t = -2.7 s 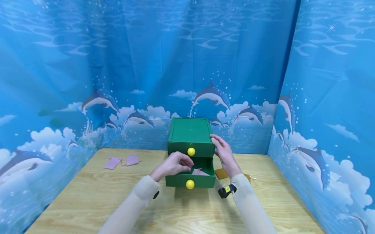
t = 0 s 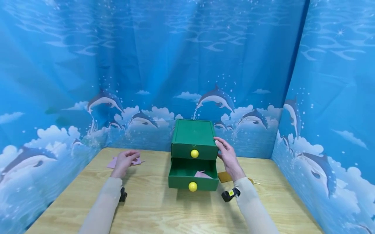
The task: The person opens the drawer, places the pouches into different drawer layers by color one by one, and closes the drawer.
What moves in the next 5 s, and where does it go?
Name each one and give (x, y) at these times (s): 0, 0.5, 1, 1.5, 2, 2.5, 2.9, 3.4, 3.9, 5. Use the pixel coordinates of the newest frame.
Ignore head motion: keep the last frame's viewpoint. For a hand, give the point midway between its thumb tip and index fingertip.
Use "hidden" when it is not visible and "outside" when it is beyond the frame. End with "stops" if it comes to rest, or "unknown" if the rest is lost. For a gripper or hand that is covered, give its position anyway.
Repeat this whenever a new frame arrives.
pink drawstring pouch: (137, 161) (137, 161) (137, 160) (143, 164) (144, 168) (145, 170) (146, 170) (147, 163) (152, 161) (156, 150)
left hand: (138, 153) (134, 160) (132, 163) (136, 165) (140, 168) (141, 171) (142, 168) (143, 159) (148, 156) (151, 145)

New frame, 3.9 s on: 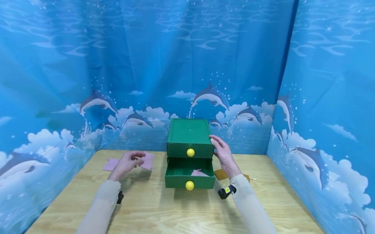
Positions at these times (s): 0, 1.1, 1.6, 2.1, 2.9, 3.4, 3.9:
pink drawstring pouch: (147, 161) (151, 151) (155, 150) (160, 152) (173, 158) (178, 164) (182, 167)
left hand: (144, 157) (146, 146) (148, 145) (153, 148) (168, 153) (174, 159) (180, 162)

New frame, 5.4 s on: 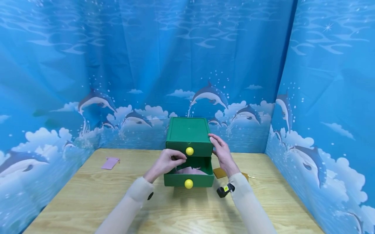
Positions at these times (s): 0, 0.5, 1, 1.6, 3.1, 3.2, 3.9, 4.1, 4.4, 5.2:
pink drawstring pouch: (110, 163) (110, 163) (110, 163) (110, 163) (110, 163) (110, 163) (111, 163) (112, 163) (116, 167) (119, 175)
left hand: (186, 161) (178, 157) (165, 155) (152, 158) (110, 159) (107, 161) (103, 167) (104, 168) (109, 168) (115, 175)

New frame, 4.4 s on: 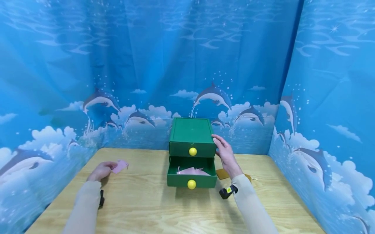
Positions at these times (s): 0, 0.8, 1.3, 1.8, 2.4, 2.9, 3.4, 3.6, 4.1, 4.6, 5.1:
pink drawstring pouch: (120, 166) (122, 174) (125, 170) (136, 163) (147, 159) (154, 157) (158, 157) (159, 159) (168, 165) (177, 165) (183, 168)
left hand: (112, 167) (118, 174) (121, 169) (133, 161) (144, 157) (150, 156) (155, 156) (156, 158) (165, 162) (175, 162) (181, 164)

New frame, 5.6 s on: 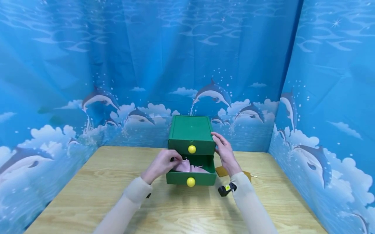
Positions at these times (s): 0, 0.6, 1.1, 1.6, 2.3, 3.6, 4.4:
green drawer with yellow knob: (191, 177) (191, 177) (191, 177) (191, 177) (191, 177) (192, 173) (192, 166)
left hand: (181, 162) (180, 159) (182, 159) (188, 167) (192, 176) (194, 180) (193, 171)

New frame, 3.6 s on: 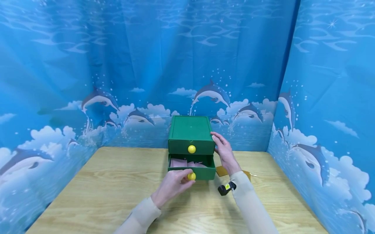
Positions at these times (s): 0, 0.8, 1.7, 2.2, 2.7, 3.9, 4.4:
green drawer with yellow knob: (192, 173) (192, 166) (192, 161) stops
left hand: (194, 179) (193, 171) (193, 164) (192, 164) (189, 161) (169, 136) (173, 132)

